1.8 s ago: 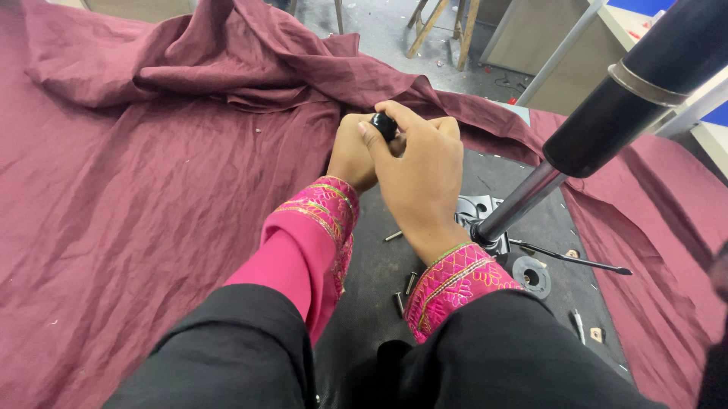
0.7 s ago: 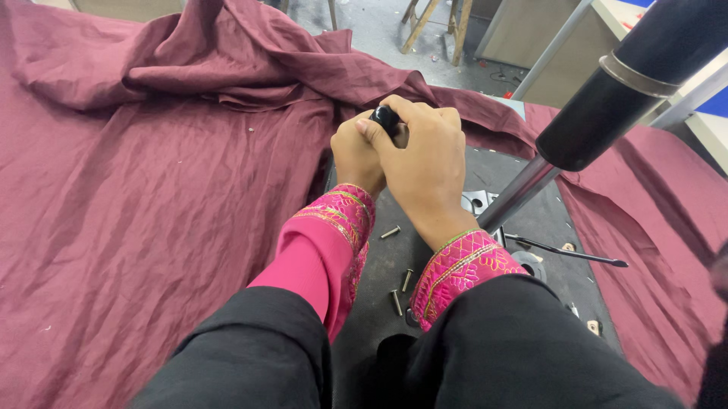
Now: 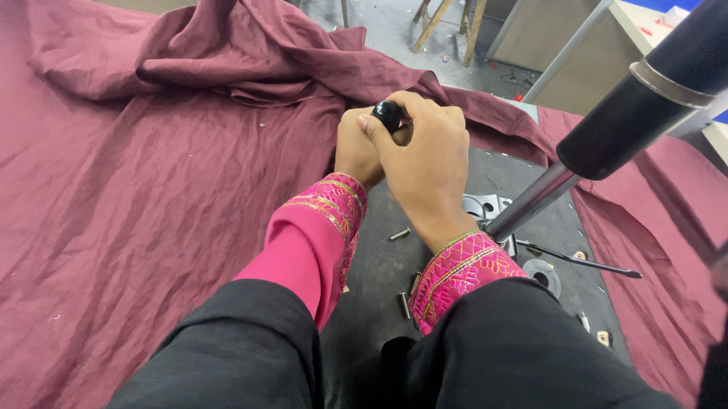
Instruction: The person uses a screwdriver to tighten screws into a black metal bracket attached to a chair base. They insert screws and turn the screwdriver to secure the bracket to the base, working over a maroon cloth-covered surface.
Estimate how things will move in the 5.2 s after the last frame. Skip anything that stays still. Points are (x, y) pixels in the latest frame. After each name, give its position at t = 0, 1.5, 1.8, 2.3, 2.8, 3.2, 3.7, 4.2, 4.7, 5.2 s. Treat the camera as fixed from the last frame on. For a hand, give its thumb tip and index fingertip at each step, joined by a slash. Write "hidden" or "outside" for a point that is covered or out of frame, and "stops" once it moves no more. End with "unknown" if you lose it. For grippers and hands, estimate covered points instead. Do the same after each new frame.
black-handled screwdriver: (386, 117) (382, 116) (381, 114) (378, 114) (381, 117) (377, 117) (365, 142) (356, 139) (350, 138) (362, 141)
left hand: (410, 128)/(408, 127) (398, 125)/(399, 134) (401, 124)/(402, 132) (396, 129)/(399, 137) (385, 128)/(371, 123) (373, 140)/(366, 137) (381, 152)/(378, 140) (379, 168)/(368, 142) (381, 161)/(364, 143) (373, 163)/(363, 144)
right hand: (364, 120)/(391, 107) (359, 115)/(382, 107) (357, 111)/(384, 104) (372, 118)/(386, 86) (365, 117)/(387, 97) (362, 121)/(389, 106) (367, 126)/(361, 95) (356, 123)/(357, 108) (342, 133)/(351, 106) (359, 131)/(362, 104)

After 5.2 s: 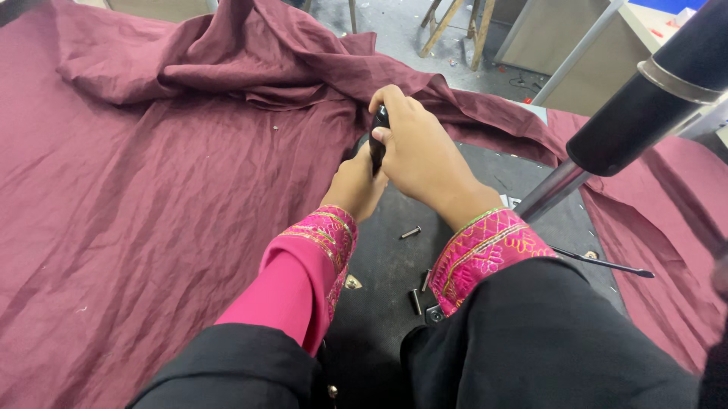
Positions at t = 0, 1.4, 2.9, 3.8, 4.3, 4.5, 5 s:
black-handled screwdriver: (378, 142) (624, 369) outside outside outside outside outside
silver metal screw: (416, 301) (416, 301) (416, 301) (402, 285) (425, 301) (432, 312) (431, 303)
left hand: (388, 164)/(378, 145) (484, 366)/(466, 359) (447, 346)/(439, 324) (416, 300)/(403, 291) (445, 315)/(435, 308) (452, 328)/(443, 323) (445, 318)/(442, 307)
right hand: (377, 132)/(379, 106) (679, 349)/(683, 327) outside outside (561, 399)/(577, 401) (572, 394)/(587, 392) (575, 396)/(593, 395)

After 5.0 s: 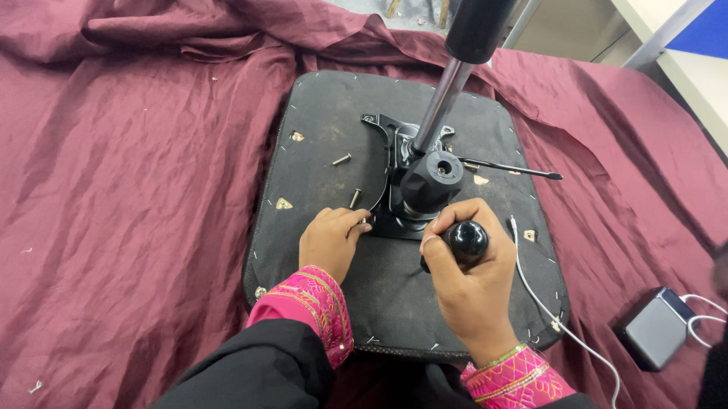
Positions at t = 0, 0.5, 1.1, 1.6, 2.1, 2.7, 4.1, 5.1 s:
black-handled screwdriver: (458, 244) (464, 246) (465, 242) (449, 207) (450, 168) (420, 164) (387, 150) (399, 145)
right hand: (428, 235)/(438, 230) (432, 236)/(441, 232) (434, 231)/(443, 227) (433, 208)/(450, 182) (438, 155)/(462, 141) (413, 151)/(433, 141) (388, 113)/(399, 86) (421, 107)/(415, 72)

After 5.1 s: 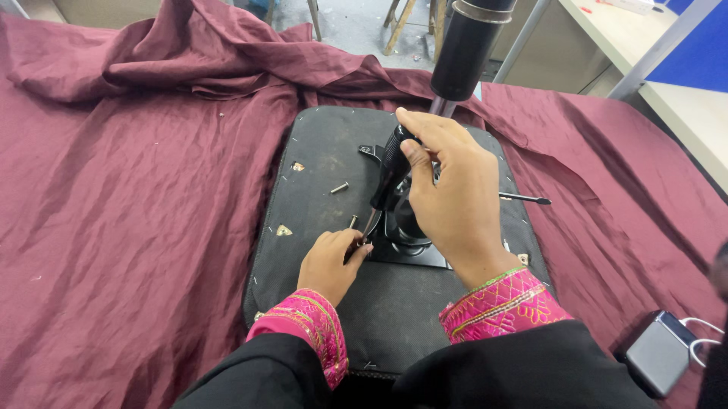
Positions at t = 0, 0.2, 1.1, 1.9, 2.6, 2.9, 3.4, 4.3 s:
black-handled screwdriver: (390, 174) (387, 180) (377, 180) (380, 189) stops
right hand: (408, 140)/(402, 111) (386, 151)/(395, 123) (386, 146)/(382, 119) (380, 159)/(387, 131) (385, 158)/(384, 132) (373, 162)/(380, 133) (384, 156)/(385, 134) (384, 156)/(387, 135)

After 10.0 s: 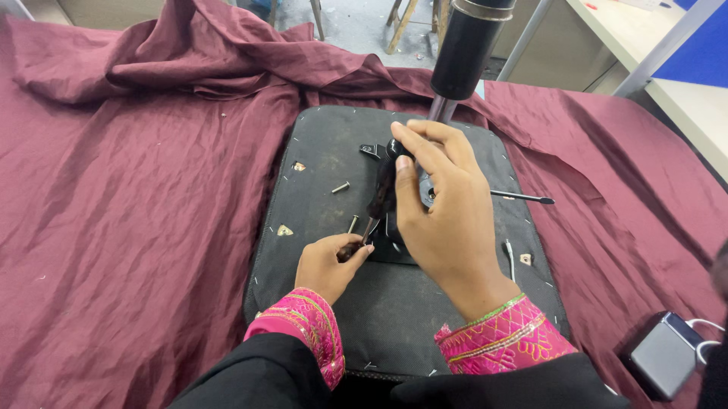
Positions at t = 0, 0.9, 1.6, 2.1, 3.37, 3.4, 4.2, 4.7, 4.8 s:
right hand: (398, 159)/(394, 122) (405, 162)/(394, 123) (400, 168)/(376, 125) (378, 168)/(401, 147) (384, 159)/(393, 133) (383, 158)/(395, 132) (392, 151)/(387, 117) (394, 157)/(393, 126) (396, 156)/(393, 126)

